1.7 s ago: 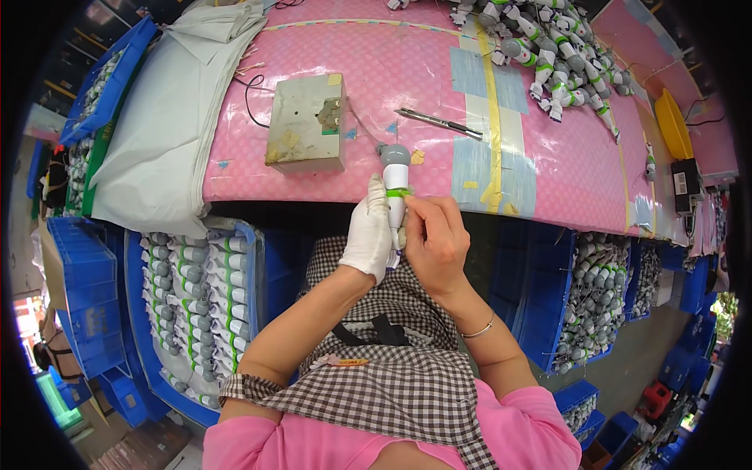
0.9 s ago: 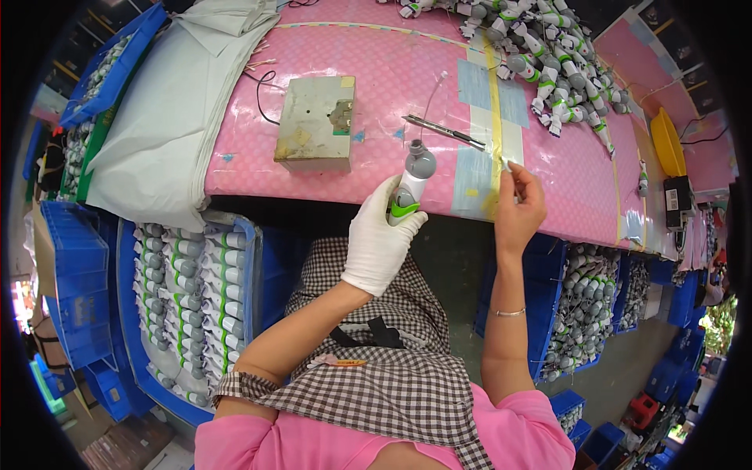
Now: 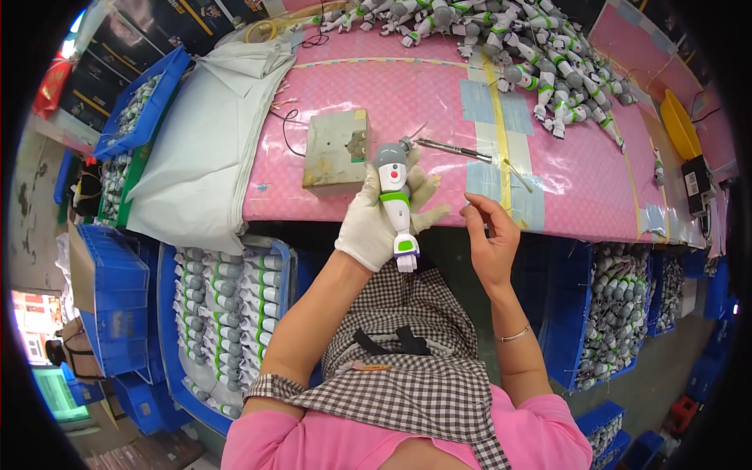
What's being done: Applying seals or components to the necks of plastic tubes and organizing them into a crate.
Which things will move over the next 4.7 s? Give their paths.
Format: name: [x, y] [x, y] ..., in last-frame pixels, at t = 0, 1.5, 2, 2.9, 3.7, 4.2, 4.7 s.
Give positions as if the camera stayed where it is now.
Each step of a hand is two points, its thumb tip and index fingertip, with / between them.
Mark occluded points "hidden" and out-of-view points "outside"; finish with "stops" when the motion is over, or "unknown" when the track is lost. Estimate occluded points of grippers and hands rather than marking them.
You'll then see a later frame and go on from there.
white, green and grey toy arm: [395, 200] [337, 214] [336, 203] [307, 218] [184, 377] [189, 379] [193, 381]
left hand: [357, 166]/[411, 154] [352, 198]/[351, 198] [340, 175]/[351, 175] [271, 193]/[302, 183] [191, 376]/[188, 369] [202, 384]/[200, 376] [195, 362]/[194, 353]
right hand: [470, 209]/[467, 195] [380, 155]/[381, 152] [378, 149]/[387, 154] [374, 238]/[367, 197] [359, 192]/[352, 165] [459, 151]/[456, 132] [445, 157]/[445, 138]

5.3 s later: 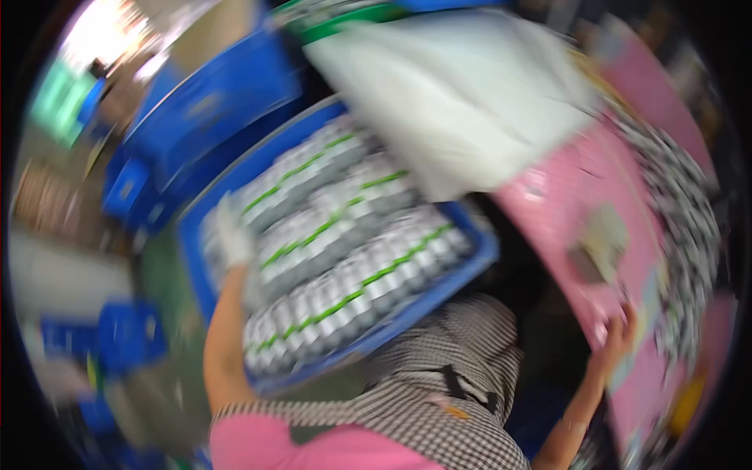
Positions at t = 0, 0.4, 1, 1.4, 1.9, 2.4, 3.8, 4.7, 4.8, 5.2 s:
white, green and grey toy arm: hidden hidden [654, 273] [608, 250] [586, 271] [557, 282] [557, 260] [443, 246] [292, 232] [217, 297]
left hand: [227, 230]/[219, 214] [225, 211]/[201, 200] [597, 205]/[594, 196] [617, 216]/[612, 210] [590, 221]/[604, 246] [564, 242]/[580, 264] [580, 244]/[579, 248] [431, 207]/[460, 221] [303, 233]/[301, 231] [226, 308]/[235, 302]
right hand: [614, 307]/[619, 295] [650, 307]/[658, 300] [665, 271]/[653, 250] [614, 302]/[605, 276] [549, 319]/[571, 301] [601, 290]/[595, 277] [591, 244]/[583, 256] [614, 250]/[603, 243] [622, 247]/[613, 237] [630, 236]/[622, 225]

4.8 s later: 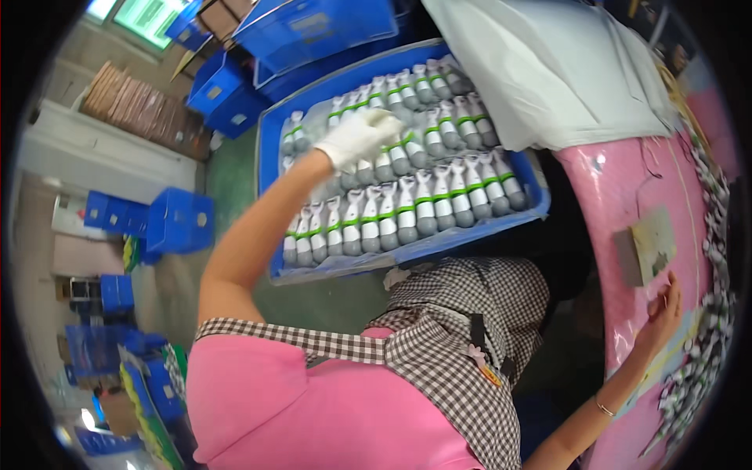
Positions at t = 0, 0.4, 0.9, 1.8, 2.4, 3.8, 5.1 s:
white, green and grey toy arm: [385, 127] [292, 174] hidden hidden hidden hidden hidden
white, green and grey toy arm: hidden hidden hidden [706, 300] [645, 313] [607, 311] [610, 306]
left hand: [395, 129]/[393, 131] [297, 186]/[307, 184] [298, 178]/[304, 165] [608, 194]/[632, 197] [630, 316]/[637, 301] [590, 319]/[611, 294] [599, 320]/[609, 294]
right hand: [675, 284]/[670, 271] [684, 278]/[682, 265] [689, 357]/[692, 354] [701, 304]/[699, 304] [680, 335]/[676, 315] [617, 328]/[622, 326] [613, 325]/[620, 322]

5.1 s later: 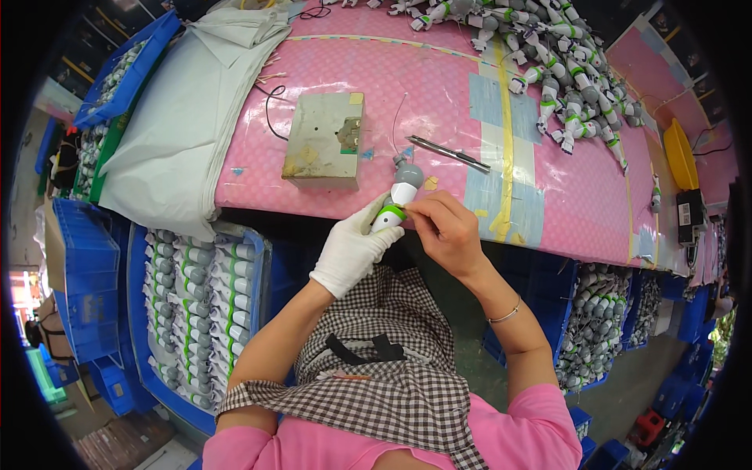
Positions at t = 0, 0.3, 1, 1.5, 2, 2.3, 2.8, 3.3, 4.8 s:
white, green and grey toy arm: [396, 204] [397, 203] [393, 203] [395, 203] [401, 205] [402, 207] [407, 208] [403, 207] [373, 217]
thin wooden cotton swab: [403, 209] [410, 206] [399, 211] [401, 219] [395, 235] [401, 227] [401, 230] [405, 222] [491, 157]
left hand: [398, 229]/[387, 196] [397, 232]/[389, 196] [399, 235]/[390, 199] [380, 223]/[397, 203] [347, 197]/[399, 194] [356, 202]/[398, 195] [378, 212]/[396, 196] [364, 206]/[400, 197] [347, 212]/[396, 243]
right hand: [416, 212]/[413, 205] [424, 211]/[417, 202] [417, 222]/[410, 213] [409, 229]/[408, 221] [409, 239]/[408, 227] [411, 240]/[409, 229] [416, 237]/[413, 228] [418, 229]/[416, 224] [427, 158]/[414, 173]

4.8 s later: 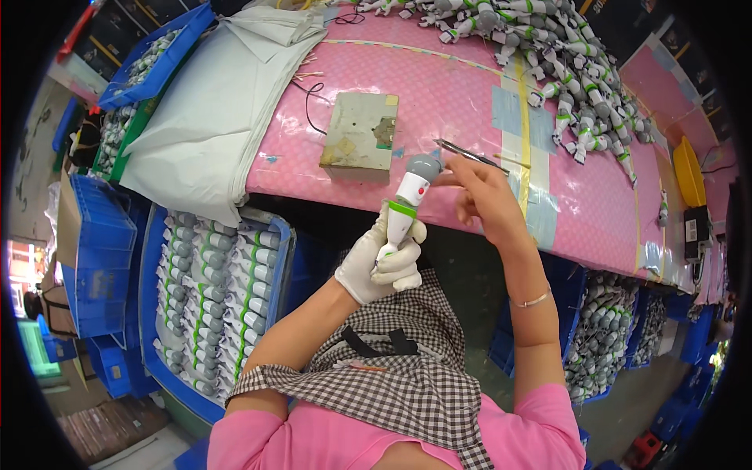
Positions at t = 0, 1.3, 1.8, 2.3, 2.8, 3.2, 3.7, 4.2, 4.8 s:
white, green and grey toy arm: [404, 208] [373, 212] [357, 186] [359, 183] [362, 183] [358, 184] [238, 285] [166, 317] hidden
left hand: [379, 203]/[424, 233] [393, 215]/[385, 210] [360, 158]/[370, 170] [362, 154]/[373, 169] [365, 154]/[377, 160] [342, 158]/[360, 157] [204, 270]/[217, 259] [172, 331]/[171, 321] [156, 308]/[145, 298]
right hand: [456, 159]/[442, 172] [414, 140]/[406, 144] [407, 140]/[410, 142] [407, 139]/[415, 144] [406, 134]/[413, 145] [454, 145]/[448, 129] [253, 268]/[242, 242] [529, 153]/[522, 140] [532, 101]/[545, 99]

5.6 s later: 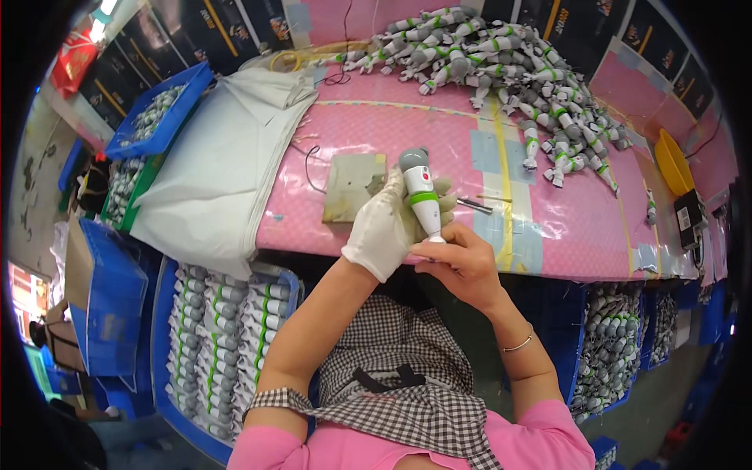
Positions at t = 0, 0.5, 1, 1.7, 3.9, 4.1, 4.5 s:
white, green and grey toy arm: [423, 197] [384, 262] [376, 284] [356, 246] [254, 362] [182, 402] [206, 420]
left hand: [391, 171]/[427, 174] [353, 221]/[400, 228] [364, 249]/[393, 261] [359, 221]/[369, 225] [231, 356]/[244, 342] [193, 401]/[184, 396] [216, 428]/[217, 420]
right hand: [428, 265]/[428, 240] [440, 183]/[422, 182] [426, 192]/[415, 188] [394, 190]/[397, 187] [274, 374]/[270, 367] [281, 374]/[263, 367] [309, 336]/[297, 328]

